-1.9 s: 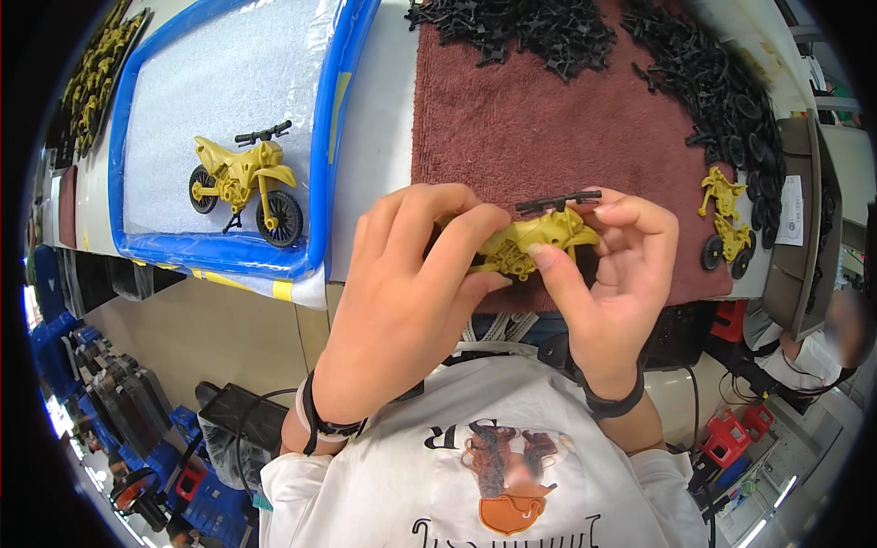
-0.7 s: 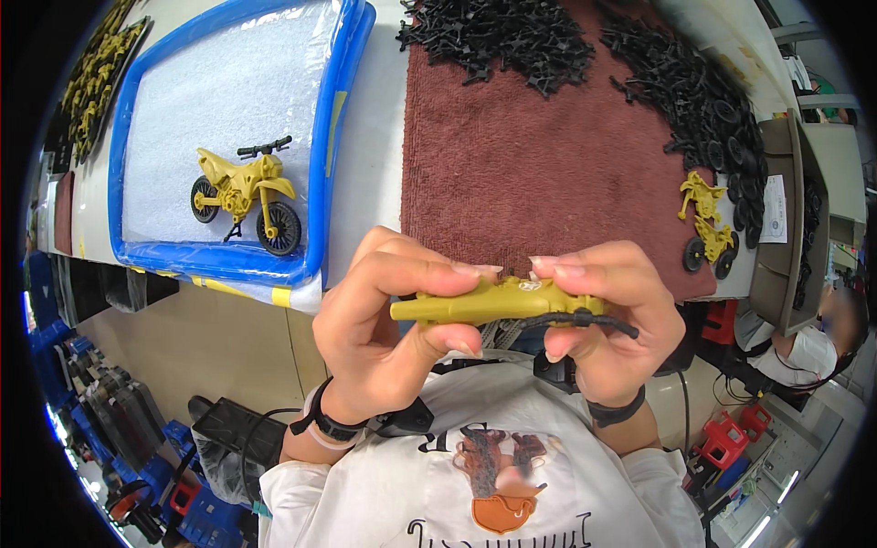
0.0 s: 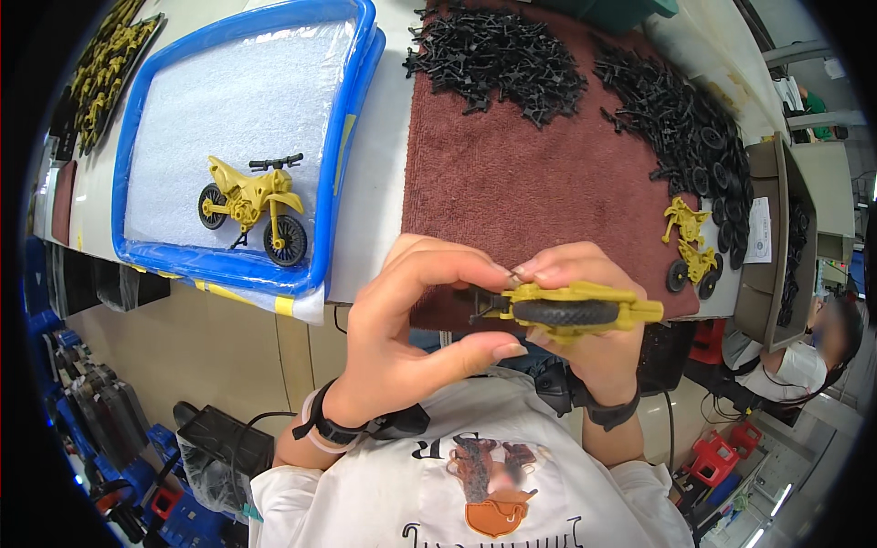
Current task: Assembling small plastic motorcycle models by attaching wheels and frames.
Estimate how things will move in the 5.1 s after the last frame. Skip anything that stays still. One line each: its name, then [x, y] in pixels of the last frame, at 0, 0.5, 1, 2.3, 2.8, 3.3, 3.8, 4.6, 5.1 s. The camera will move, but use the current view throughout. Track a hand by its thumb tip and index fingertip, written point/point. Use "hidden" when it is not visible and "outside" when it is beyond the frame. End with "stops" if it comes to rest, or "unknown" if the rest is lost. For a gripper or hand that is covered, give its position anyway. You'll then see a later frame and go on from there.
yellow toy motorcycle: [555, 307] [538, 345] [545, 368] [280, 129] [261, 125] stops
yellow toy motorcycle with black wheels: [696, 266] [696, 266] [696, 266] hidden [693, 266] [697, 272] [585, 270] [534, 264] [534, 264]
black plastic handlebar: hidden hidden hidden hidden hidden hidden hidden [676, 177] [577, 278]
small black kickstand: hidden hidden hidden hidden hidden hidden [502, 101] [530, 373] [514, 311]
left hand: [510, 336]/[493, 274] [484, 341]/[498, 315] [509, 367]/[494, 337] [260, 137]/[234, 104] [486, 195]/[501, 150] [533, 125]/[520, 96] [493, 105]/[502, 92] [529, 379]/[516, 375] [514, 325]/[484, 335]
right hand: [520, 335]/[538, 263] [485, 363]/[513, 300] [480, 380]/[521, 326] [565, 332]/[578, 266] [677, 302]/[694, 262] [681, 297]/[700, 260] [582, 300]/[586, 250] [675, 175]/[681, 177] [585, 285]/[590, 278]

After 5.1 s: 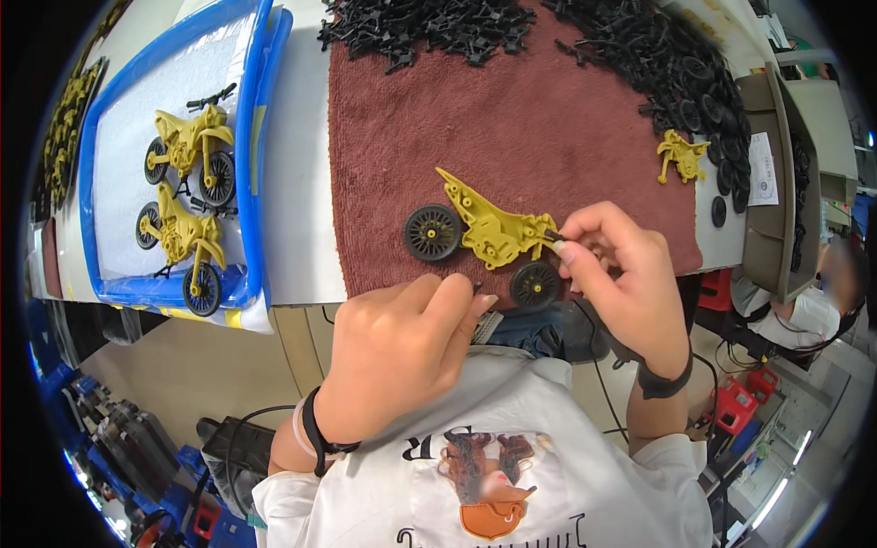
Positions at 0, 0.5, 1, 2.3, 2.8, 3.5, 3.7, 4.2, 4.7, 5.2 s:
yellow motorcycle frame half: [681, 155] [681, 155] [681, 155] [681, 155] [679, 163] [713, 165] [696, 165] [526, 231] [507, 225] [506, 225]
black plastic handlebar: [555, 240] [583, 230] [551, 189] [542, 182] stops
small black kickstand: [478, 289] hidden hidden [506, 271] [506, 271] [506, 271] [506, 271] [506, 271] hidden hidden
left hand: [483, 304]/[448, 320] [492, 283]/[458, 302] [483, 277]/[464, 298] [488, 320]/[481, 304] [489, 289]/[506, 266] unknown
right hand: [565, 247]/[570, 239] [587, 243]/[580, 221] [557, 203]/[555, 185] [657, 183]/[661, 135] [656, 187]/[667, 144] [713, 184]/[723, 178] [713, 198]/[724, 186] [579, 249]/[585, 185] [548, 234]/[554, 194] [536, 239]/[551, 215]

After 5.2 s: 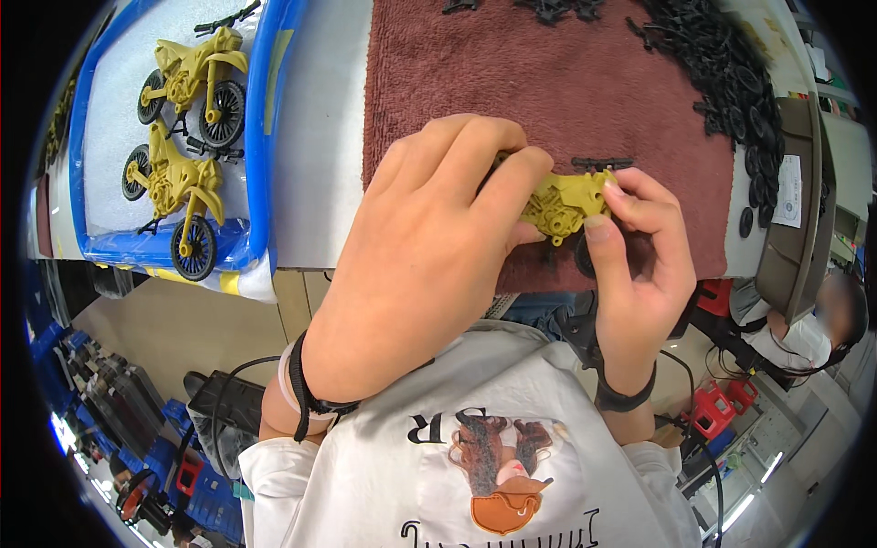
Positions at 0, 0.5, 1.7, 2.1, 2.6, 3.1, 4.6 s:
yellow toy motorcycle with black wheels: [555, 210] [551, 232] [530, 304] [542, 305] [534, 320] [598, 253] [585, 327]
yellow motorcycle frame half: [562, 201] [552, 241] [532, 316] [544, 318] [535, 332] [604, 264] [590, 322]
black plastic handlebar: [602, 163] [614, 205] [615, 341] [638, 312] [619, 347] hidden hidden
left hand: [521, 233]/[548, 165] [512, 248]/[516, 192] [516, 361]/[490, 250] [526, 367]/[503, 252] [503, 387]/[480, 283] [534, 367]/[507, 202] [540, 327]/[577, 294]
right hand: [585, 220]/[606, 198] [581, 253]/[686, 197] [542, 376]/[591, 280] [565, 373]/[602, 267] [541, 374]/[593, 291] [579, 325]/[603, 230] [569, 428]/[609, 328]

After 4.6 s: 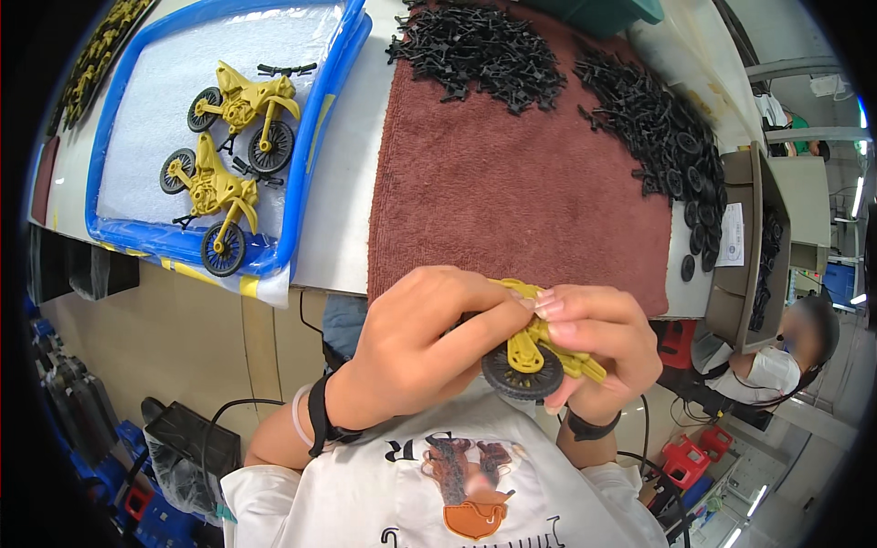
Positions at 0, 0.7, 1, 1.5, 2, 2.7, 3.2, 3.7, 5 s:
yellow toy motorcycle with black wheels: [532, 336] [485, 278] [487, 295] [510, 313] [514, 318] [310, 1] [278, 9] [286, 5] [286, 5]
yellow motorcycle frame half: [534, 329] [488, 285] [486, 303] [513, 315] [516, 320] [310, 1] [278, 9] [286, 5] [286, 5]
black plastic handlebar: hidden [568, 289] [570, 314] [490, 326] [501, 325] [362, 86] outside hidden hidden
left hand: [497, 342]/[523, 307] [491, 324]/[474, 270] [472, 343]/[468, 254] [468, 320]/[483, 276] [485, 325]/[503, 291] [301, 75]/[283, 49] [270, 48]/[274, 12] outside outside
right hand: [524, 410]/[547, 326] [519, 378]/[543, 240] [493, 344]/[521, 260] [502, 369]/[525, 277] [502, 357]/[528, 289] [550, 327]/[558, 277] [536, 318]/[535, 294] [534, 309]/[536, 289] [569, 306]/[571, 279]

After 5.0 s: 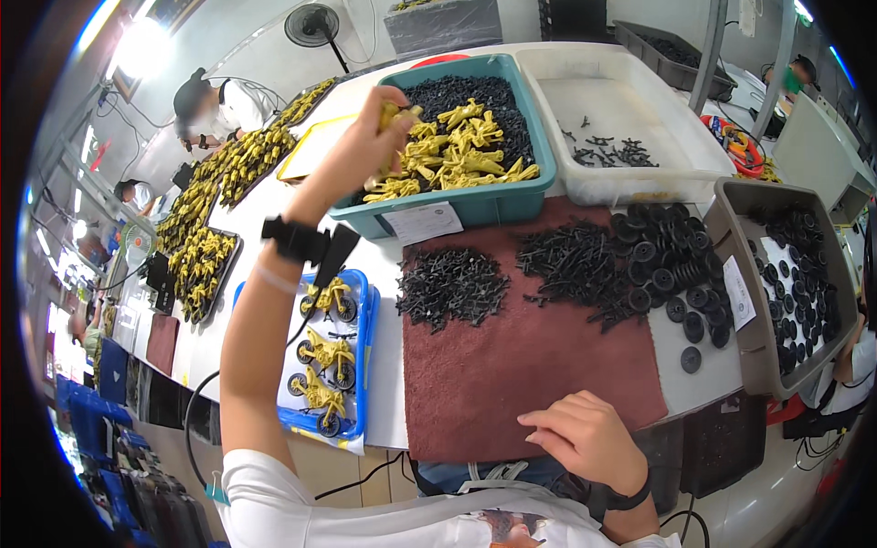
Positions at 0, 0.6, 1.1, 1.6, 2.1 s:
yellow motorcycle frame half: [393, 126] [513, 428] [408, 403] [453, 400] [468, 415]
yellow motorcycle frame half: [393, 137] [518, 426] [541, 405] [524, 408] [536, 376]
left hand: [419, 122]/[411, 112] [520, 454]/[523, 413] [351, 386]/[394, 362] [432, 401]/[432, 383] [447, 431]/[451, 403]
right hand: [535, 440]/[528, 422] [488, 480]/[508, 452] [553, 439]/[561, 424] [556, 410]/[559, 401] [558, 400]/[562, 390]

